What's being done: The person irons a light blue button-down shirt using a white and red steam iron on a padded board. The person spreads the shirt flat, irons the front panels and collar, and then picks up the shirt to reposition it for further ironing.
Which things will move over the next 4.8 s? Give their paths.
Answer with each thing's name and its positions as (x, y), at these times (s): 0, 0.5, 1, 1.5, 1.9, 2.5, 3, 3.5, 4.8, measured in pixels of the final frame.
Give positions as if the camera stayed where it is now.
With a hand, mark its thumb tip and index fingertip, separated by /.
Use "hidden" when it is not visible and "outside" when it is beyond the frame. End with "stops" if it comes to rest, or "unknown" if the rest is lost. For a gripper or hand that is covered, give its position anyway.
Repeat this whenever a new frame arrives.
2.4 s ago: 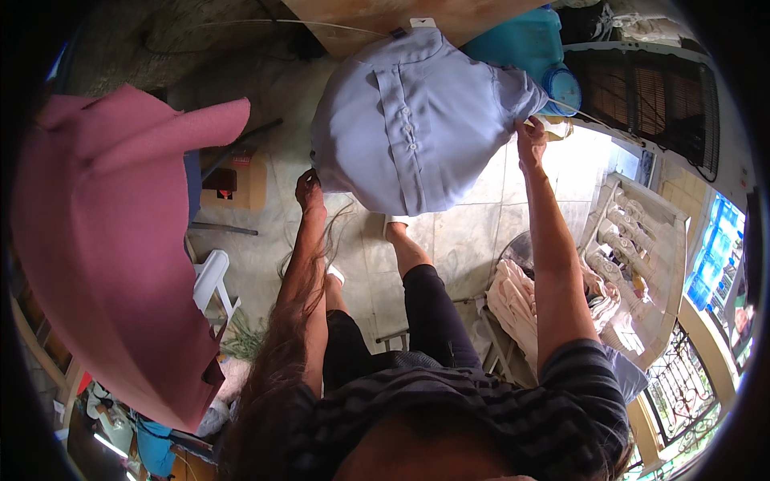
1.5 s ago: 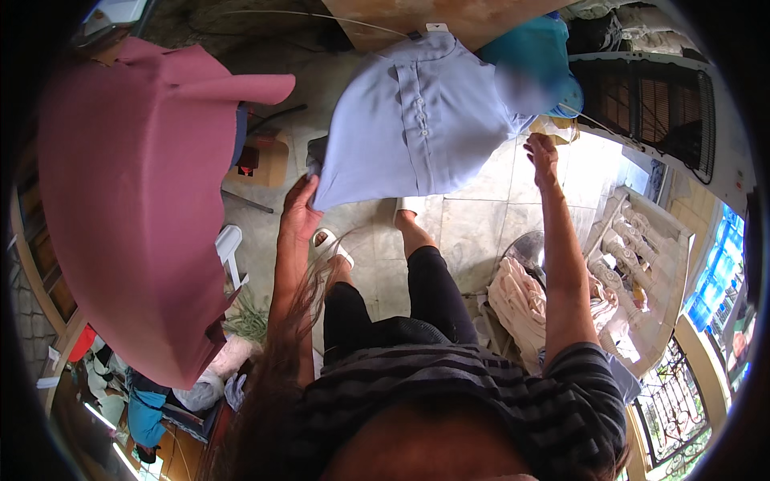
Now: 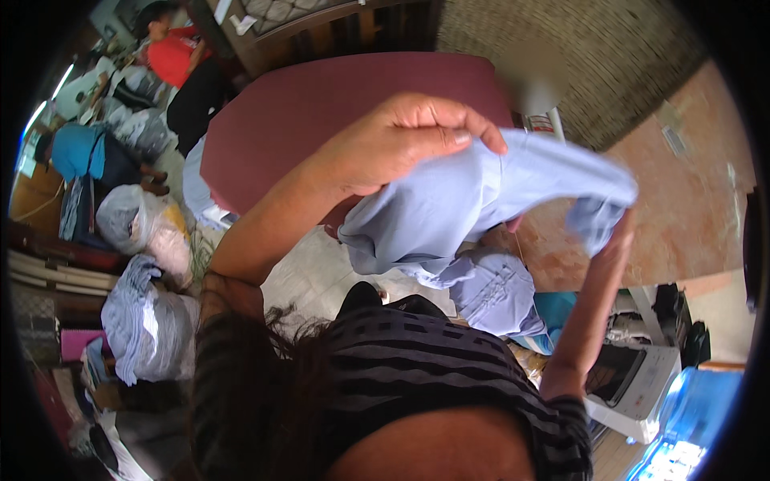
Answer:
light blue button-down shirt: (451, 198) (335, 126) (312, 181) (319, 175) (306, 134) (319, 143) (279, 133) (170, 76) (374, 135)
white and red steam iron: (544, 124) (544, 124) (544, 124) (544, 124) (544, 124) (544, 124) (544, 124) (544, 124) (538, 108)
left hand: (473, 135)/(501, 141) (184, 88)/(191, 76) (225, 175)/(223, 171) (200, 185)/(197, 177) (189, 195)/(180, 190) (219, 236)/(226, 235) (159, 219)/(160, 207) (39, 164)/(40, 160) (332, 145)/(324, 130)
right hand: (625, 183)/(603, 166) (251, 16)/outside (426, 171)/(429, 164) (449, 101)/(450, 104) (353, 11)/outside (425, 123)/(427, 123) outside outside (561, 123)/(569, 104)

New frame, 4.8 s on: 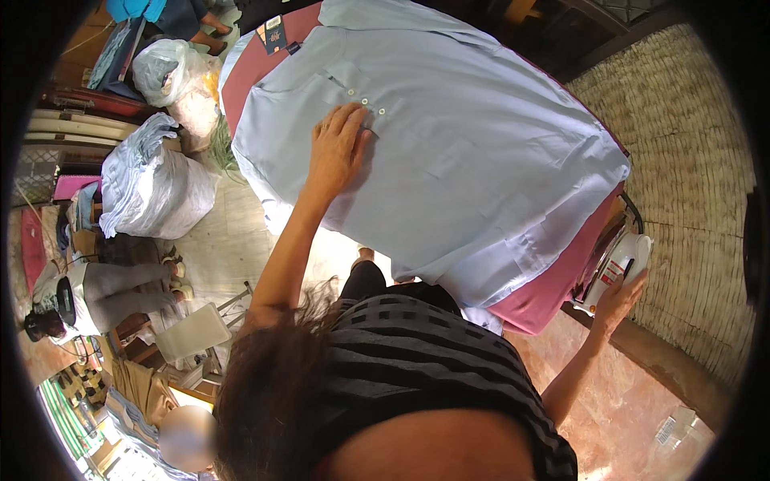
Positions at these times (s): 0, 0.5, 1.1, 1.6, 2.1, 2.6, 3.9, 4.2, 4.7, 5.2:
light blue button-down shirt: (427, 150) (427, 140) (386, 124) (386, 124) (399, 137) (415, 147) stops
white and red steam iron: (616, 272) (611, 290) (301, 117) (319, 85) (336, 114) (282, 138) (304, 136) (287, 110) (302, 111) (310, 118)
left hand: (367, 139)/(368, 115) (387, 159)/(394, 126) (360, 99)/(372, 74) (346, 88)/(348, 59) (352, 63)/(344, 61) (354, 101)/(367, 81) (342, 101)/(359, 78) stops
right hand: (625, 274)/(648, 267) (638, 286)/(632, 288) (422, 150)/(441, 159) (417, 130)/(432, 143) (412, 142)/(430, 154) (377, 169)/(390, 184) (361, 159)/(378, 178) (342, 134)/(363, 151) (346, 128)/(366, 144) (342, 129)/(362, 144)

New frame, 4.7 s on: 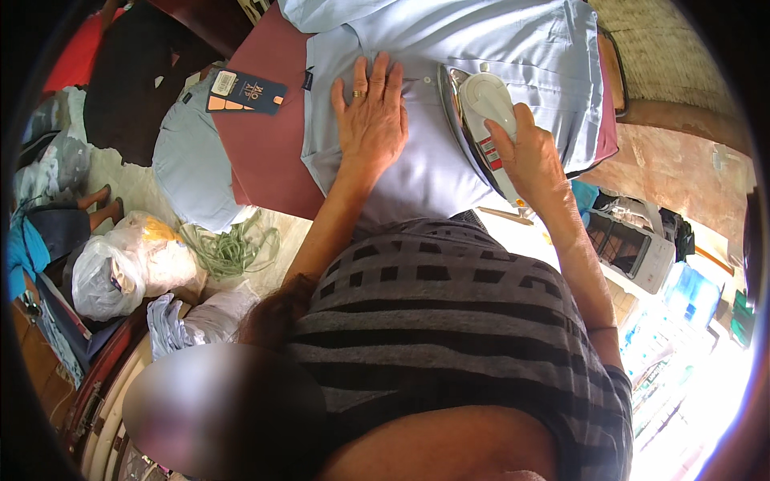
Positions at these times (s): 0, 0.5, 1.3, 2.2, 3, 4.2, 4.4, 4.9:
light blue button-down shirt: (433, 96) (433, 96) (433, 96) (433, 96) (451, 86) (441, 167) (515, 200) (581, 284)
white and red steam iron: (484, 135) (480, 138) (542, 190) (616, 82) (625, 82) stops
left hand: (398, 103)/(399, 69) (398, 103)/(398, 69) (393, 103)/(392, 64) (476, 209)/(470, 212) (480, 207)/(461, 192) (329, 405)/(308, 391) (357, 397)/(342, 390) (541, 275)/(541, 261)
right hand: (490, 120)/(511, 123) (486, 124)/(504, 125) (561, 170)/(562, 166) (628, 61)/(627, 72) (574, 111)/(586, 95) (576, 102)/(566, 98) (644, 175)/(638, 163) (640, 291)/(643, 286)

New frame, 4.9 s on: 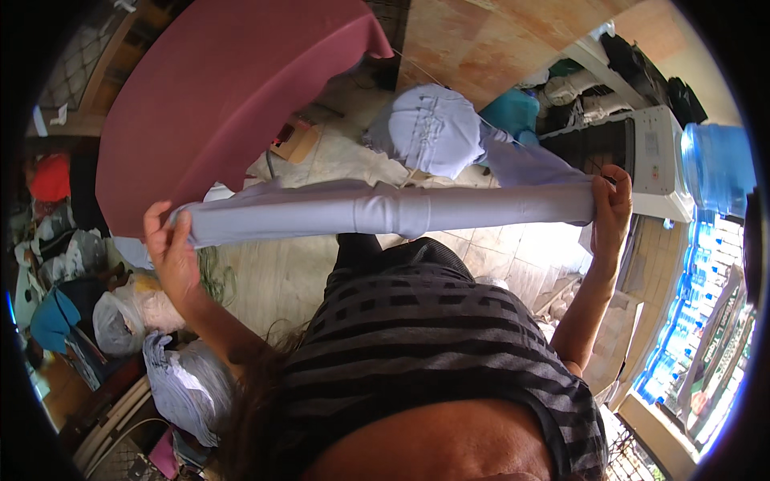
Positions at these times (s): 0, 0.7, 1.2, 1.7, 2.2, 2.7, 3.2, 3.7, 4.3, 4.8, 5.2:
light blue button-down shirt: (397, 207) (455, 81) (426, 148) (431, 141) (429, 147) (424, 147) (438, 122) (438, 122) (438, 122) (438, 122) hidden
light blue button-down shirt: (119, 241) (119, 241) (119, 241) (119, 241) (119, 241) (119, 241) (119, 241) (119, 241) (119, 241) (114, 235) (53, 280)
left hand: (180, 215)/(172, 202) (307, 51)/(316, 44) (330, 155)/(335, 157) (401, 170)/(398, 149) (440, 196)/(440, 172) (441, 196)/(441, 172) (435, 201)/(433, 174) (233, 233)/(229, 233) (148, 257)/(152, 256) (115, 258)/(114, 254) unknown
right hand: (595, 175)/(599, 164) (607, 135)/(604, 133) (503, 193)/(504, 194) (471, 141)/(472, 135) (437, 105)/(438, 100) (445, 105)/(447, 104) (450, 102)/(445, 89) (298, 84)/(286, 79) (163, 135)/(160, 139) (158, 137)/(153, 138) (75, 253)/(66, 241)

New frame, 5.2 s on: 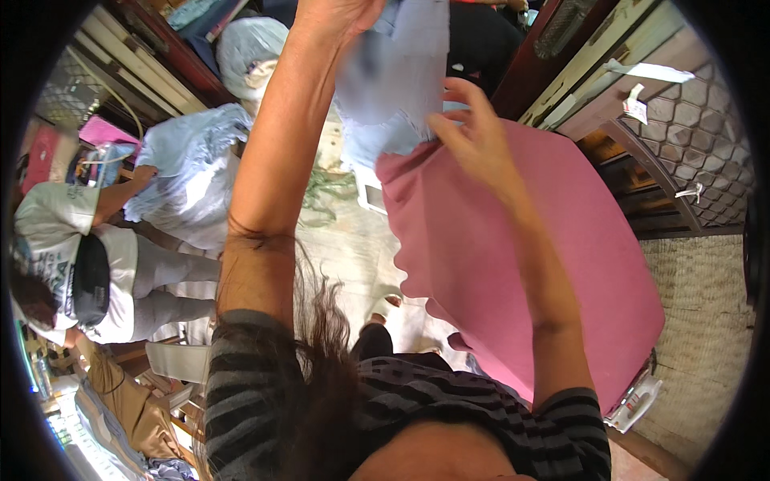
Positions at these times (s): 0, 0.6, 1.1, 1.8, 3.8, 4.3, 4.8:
light blue button-down shirt: (397, 66) (420, 249) (550, 276) (542, 246) (635, 193) (639, 274) (633, 328)
right hand: (429, 124)/(446, 87) (539, 231)/(560, 188) (722, 281)/(725, 264) (567, 340)/(580, 323) unknown

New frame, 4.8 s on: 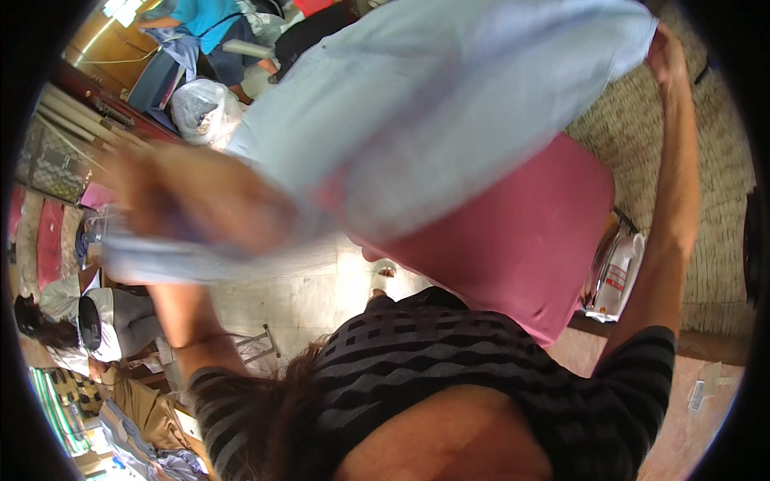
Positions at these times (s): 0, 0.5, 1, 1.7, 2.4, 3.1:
light blue button-down shirt: (421, 126) (495, 193) (475, 188) (420, 154) (424, 162) (396, 140)
left hand: (212, 159)/(232, 115) (492, 320)/(505, 317) (485, 226)/(494, 208) (334, 152)/(326, 131) (334, 82)/(320, 81) (338, 139)/(321, 142)
right hand: (649, 38)/(634, 32) (626, 155)/(629, 146) (598, 169)/(604, 156) (429, 90)/(428, 82) (418, 74)/(426, 69) (382, 72)/(382, 70)

